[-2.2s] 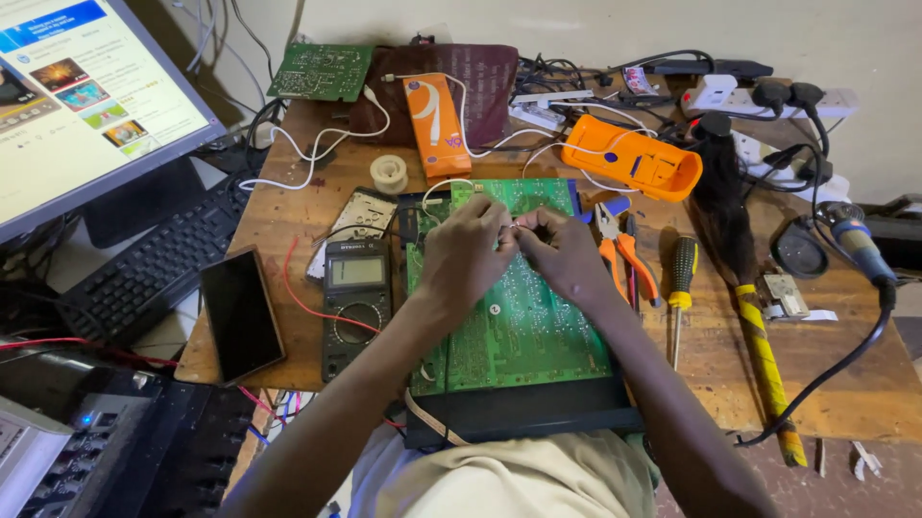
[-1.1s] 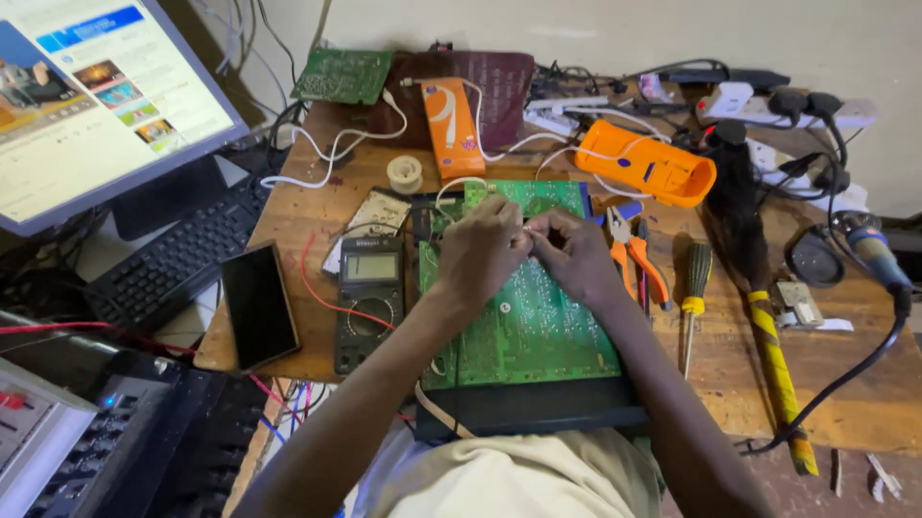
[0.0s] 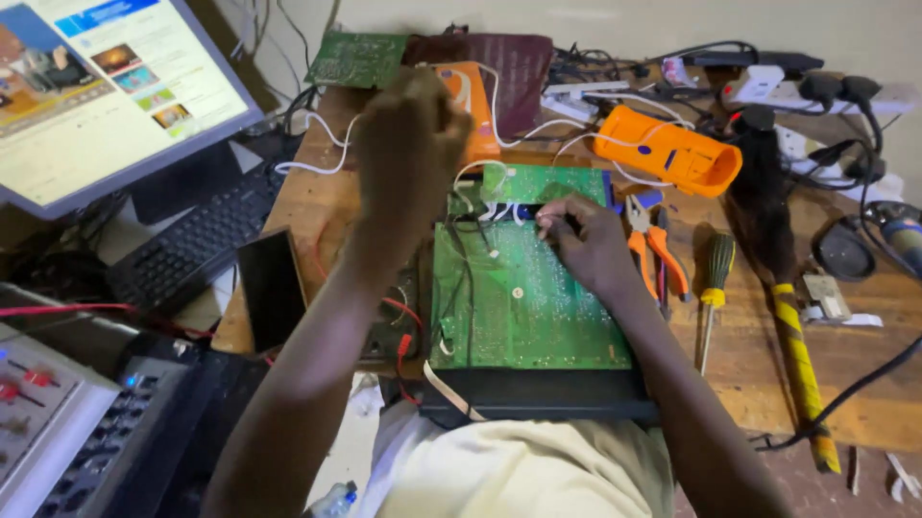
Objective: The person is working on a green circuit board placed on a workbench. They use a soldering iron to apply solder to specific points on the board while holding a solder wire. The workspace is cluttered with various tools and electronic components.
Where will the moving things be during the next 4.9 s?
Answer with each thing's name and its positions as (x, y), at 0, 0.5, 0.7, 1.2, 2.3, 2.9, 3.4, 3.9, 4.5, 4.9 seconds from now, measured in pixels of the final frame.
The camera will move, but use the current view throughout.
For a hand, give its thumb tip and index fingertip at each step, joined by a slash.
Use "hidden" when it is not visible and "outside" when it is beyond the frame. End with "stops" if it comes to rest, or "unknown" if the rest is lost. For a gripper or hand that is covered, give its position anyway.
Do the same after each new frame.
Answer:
short white jumper wire: (519, 214) (544, 211) hidden hidden (536, 213) hidden hidden hidden (529, 215) (531, 221)
left hand: (442, 108)/(442, 116) (533, 211)/(529, 207) (533, 211)/(531, 206) (532, 222)/(530, 212) (530, 226)/(530, 207) (524, 215)/(522, 209) (529, 217)/(529, 209) (534, 218)/(533, 215) (493, 195)/(491, 202) (513, 214)/(528, 190)

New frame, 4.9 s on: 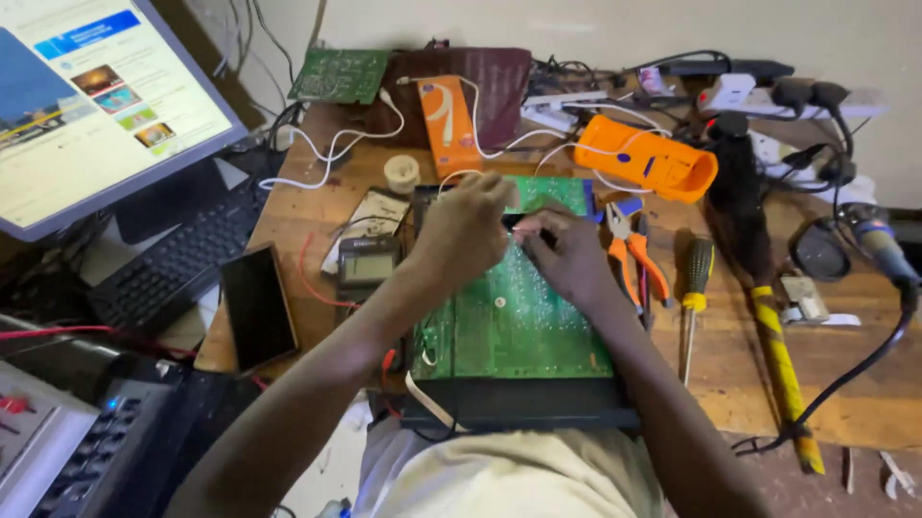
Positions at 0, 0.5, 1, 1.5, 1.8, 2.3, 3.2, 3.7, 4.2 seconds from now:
left hand: (493, 224)/(508, 200) (498, 222)/(506, 211) (514, 230)/(512, 220) (508, 225)/(505, 223) (483, 198)/(477, 207) (503, 225)/(503, 214) (521, 225)/(513, 224) (456, 133)/(452, 135) (517, 239)/(520, 219)

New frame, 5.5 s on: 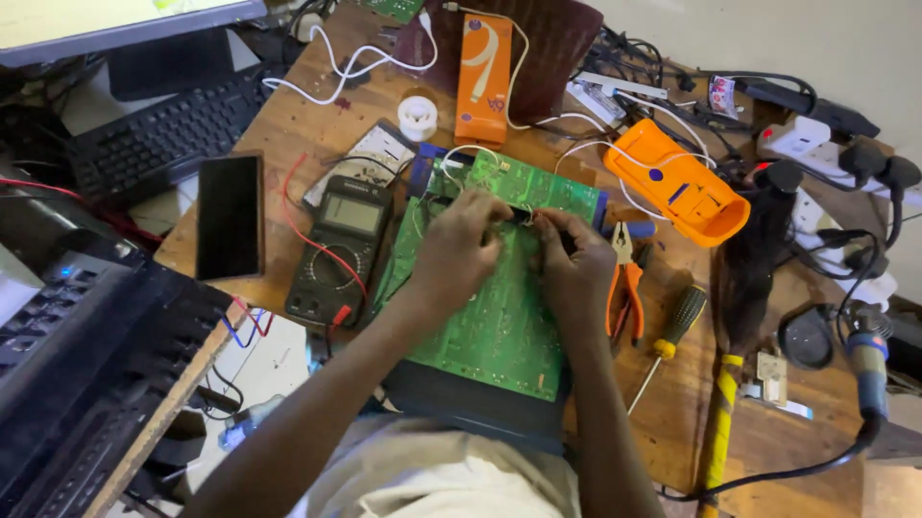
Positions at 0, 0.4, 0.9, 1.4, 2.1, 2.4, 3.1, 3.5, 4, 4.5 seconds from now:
blue soldering iron: (866, 353) (866, 353) (866, 353) (866, 353) (866, 353) (860, 363) (705, 309) (599, 273) (587, 257) (562, 268)
thin solder wire: hidden hidden hidden hidden hidden hidden hidden hidden (416, 227) (495, 284)
short white jumper wire: (529, 216) (524, 213) (521, 230) (516, 222) (523, 226) (508, 221) stops
left hand: (493, 236)/(509, 219) (519, 224)/(516, 213) (516, 231)/(509, 225) (510, 231)/(506, 224) (511, 243)/(516, 231) (508, 259)/(507, 253) (382, 229)/(384, 214) (401, 225)/(397, 211) (418, 229)/(431, 221) (475, 271)/(480, 266)
right hand: (544, 219)/(537, 215) (534, 214)/(528, 208) (529, 226)/(526, 231) (526, 228)/(520, 232) (776, 319)/(789, 341) (830, 351)/(839, 377) (762, 391)/(761, 388) (627, 288)/(613, 271) (552, 262)/(575, 240) (520, 291)/(556, 282)

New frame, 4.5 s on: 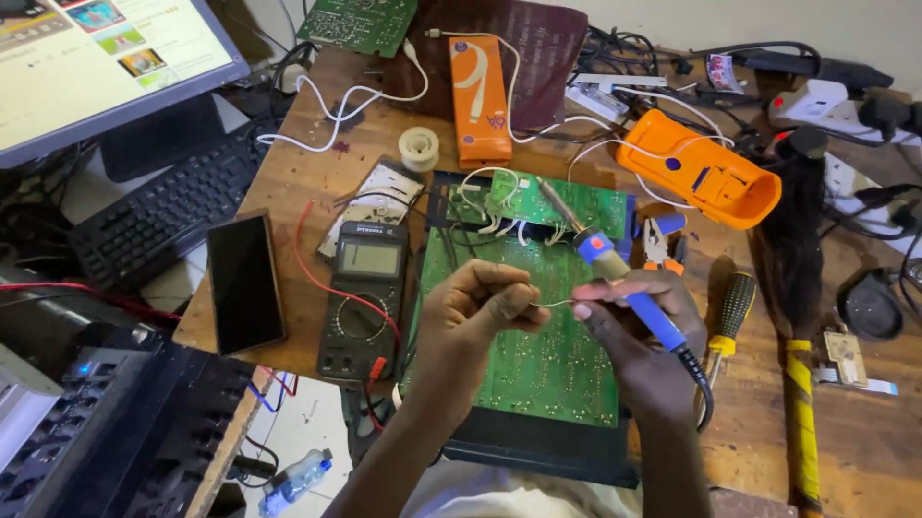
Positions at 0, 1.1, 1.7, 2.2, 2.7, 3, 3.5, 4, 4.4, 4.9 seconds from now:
blue soldering iron: (617, 273) (695, 208) (678, 241) (674, 243) (673, 242) (673, 242) (674, 242) (673, 244) (677, 242) (684, 245)
thin solder wire: (547, 304) (474, 236) (487, 238) (485, 235) (485, 235) (485, 234) (485, 235) (485, 233) (485, 235) (495, 233)
left hand: (525, 293)/(528, 286) (524, 221)/(520, 223) (523, 230)/(520, 227) (522, 229)/(520, 226) (526, 226)/(523, 227) (524, 227)/(522, 227) (523, 225)/(523, 228) (524, 224)/(522, 227) (523, 223)/(522, 224) (531, 227)/(530, 229)
right hand: (574, 306)/(612, 290) (718, 219)/(709, 188) (713, 230)/(684, 241) (710, 230)/(675, 240) (709, 227)/(673, 239) (709, 228)/(676, 238) (710, 229)/(673, 240) (709, 230)/(673, 236) (719, 231)/(685, 233) (726, 231)/(690, 240)

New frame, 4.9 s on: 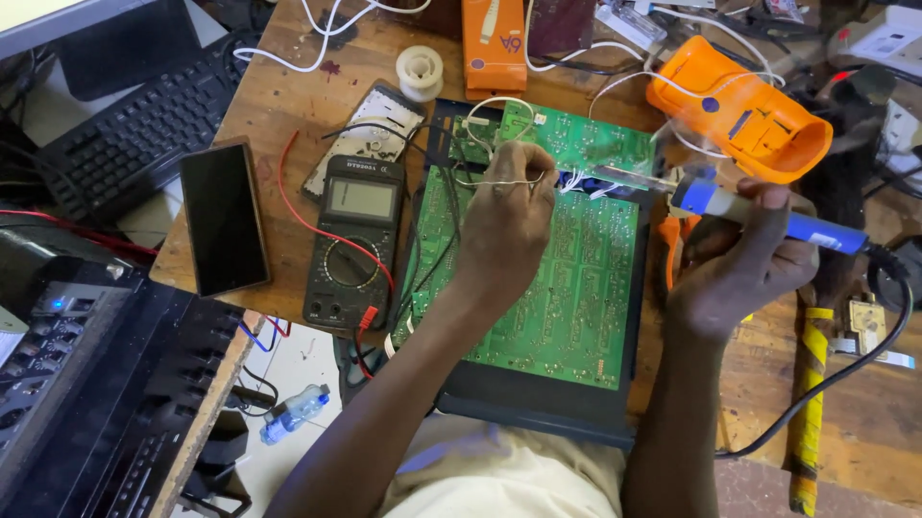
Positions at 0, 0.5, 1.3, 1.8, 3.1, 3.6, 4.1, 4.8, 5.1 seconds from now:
blue soldering iron: (735, 209) (727, 206) (725, 203) (733, 204) (732, 206) (732, 205) (732, 205) (775, 208) (777, 208)
thin solder wire: (506, 181) (509, 180) (511, 177) (509, 177) (518, 182) (517, 181) (516, 181) (539, 206) (561, 237)
left hand: (549, 176)/(547, 179) (551, 177)/(550, 181) (552, 175)/(550, 179) (552, 168)/(549, 172) (557, 179)/(559, 183) (556, 179)/(558, 180) (557, 178)/(558, 180) (572, 212)/(581, 222) (568, 232)/(580, 246)
right hand: (783, 193)/(734, 201) (773, 189)/(723, 196) (770, 190)/(721, 195) (783, 192)/(739, 197) (779, 190)/(729, 196) (777, 188)/(728, 194) (780, 189)/(731, 193) (833, 207)/(778, 196) (837, 207)/(780, 197)

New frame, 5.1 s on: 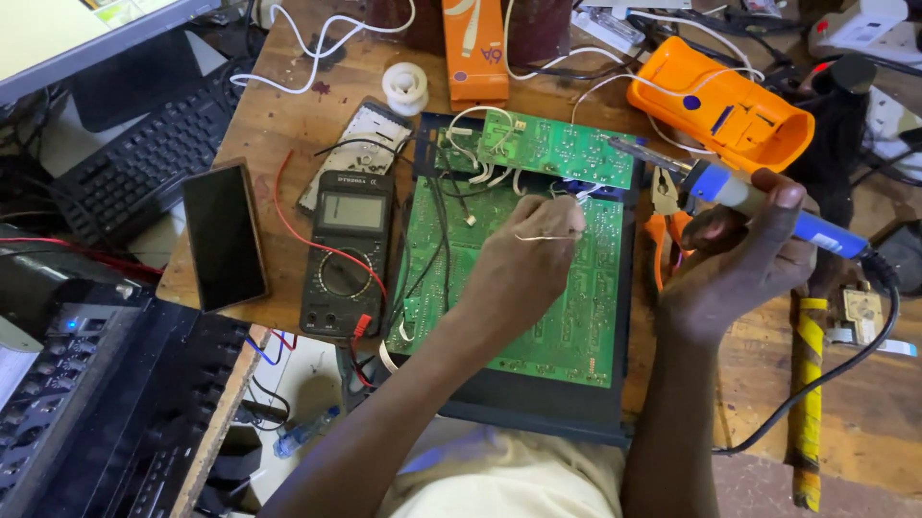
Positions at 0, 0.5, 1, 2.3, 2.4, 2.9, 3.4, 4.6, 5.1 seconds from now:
blue soldering iron: (746, 199) (733, 195) (724, 195) (708, 198) (702, 202) (678, 196) stops
thin solder wire: (543, 237) (526, 223) (508, 217) (485, 176) (484, 163) stops
left hand: (550, 233)/(562, 245) (562, 232)/(573, 238) (552, 225)/(557, 226) (520, 172)/(519, 174) (519, 161)/(520, 167) (522, 168)/(519, 166) stops
right hand: (801, 194)/(750, 188) (782, 192)/(739, 184) (773, 190)/(731, 186) (751, 186)/(708, 186) (744, 189)/(703, 194) (708, 179)/(679, 185) stops

